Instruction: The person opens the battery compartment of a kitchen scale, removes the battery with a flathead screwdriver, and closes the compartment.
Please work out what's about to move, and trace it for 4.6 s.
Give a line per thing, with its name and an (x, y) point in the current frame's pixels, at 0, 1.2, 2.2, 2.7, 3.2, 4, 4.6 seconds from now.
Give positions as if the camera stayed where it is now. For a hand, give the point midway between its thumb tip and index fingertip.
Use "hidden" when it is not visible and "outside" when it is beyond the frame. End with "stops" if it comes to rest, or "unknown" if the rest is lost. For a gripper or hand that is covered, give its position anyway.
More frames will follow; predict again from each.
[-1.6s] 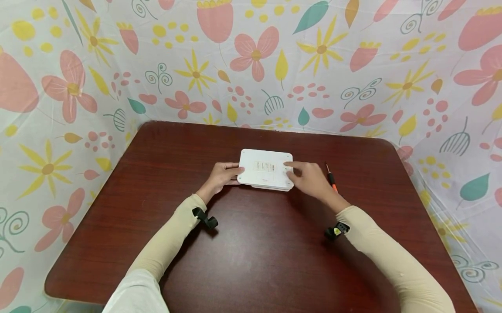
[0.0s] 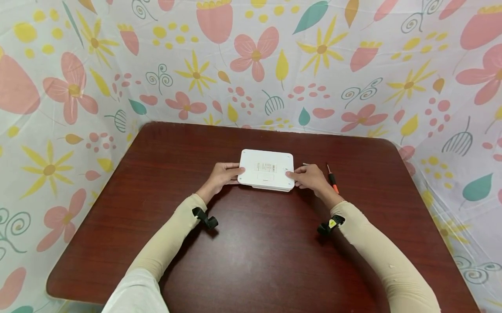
white digital kitchen scale: (267, 170) (268, 162) (269, 160) (268, 163) (267, 172) (267, 175) (266, 177)

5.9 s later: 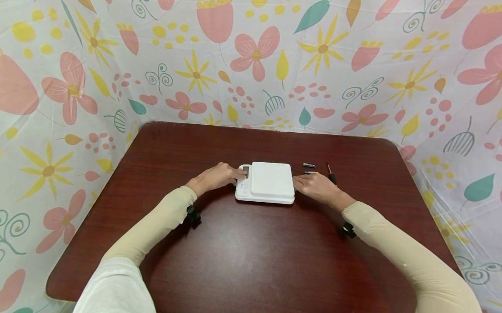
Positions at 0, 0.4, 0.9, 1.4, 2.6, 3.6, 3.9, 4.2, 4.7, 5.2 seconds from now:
left hand: (250, 181) (249, 181) (250, 182) (245, 169) (250, 169) (245, 175) (242, 179) (240, 185) (245, 197) (250, 205)
right hand: (303, 180) (304, 182) (304, 184) (306, 189) (297, 205) (301, 196) (299, 187) (297, 183) (294, 171) (290, 166)

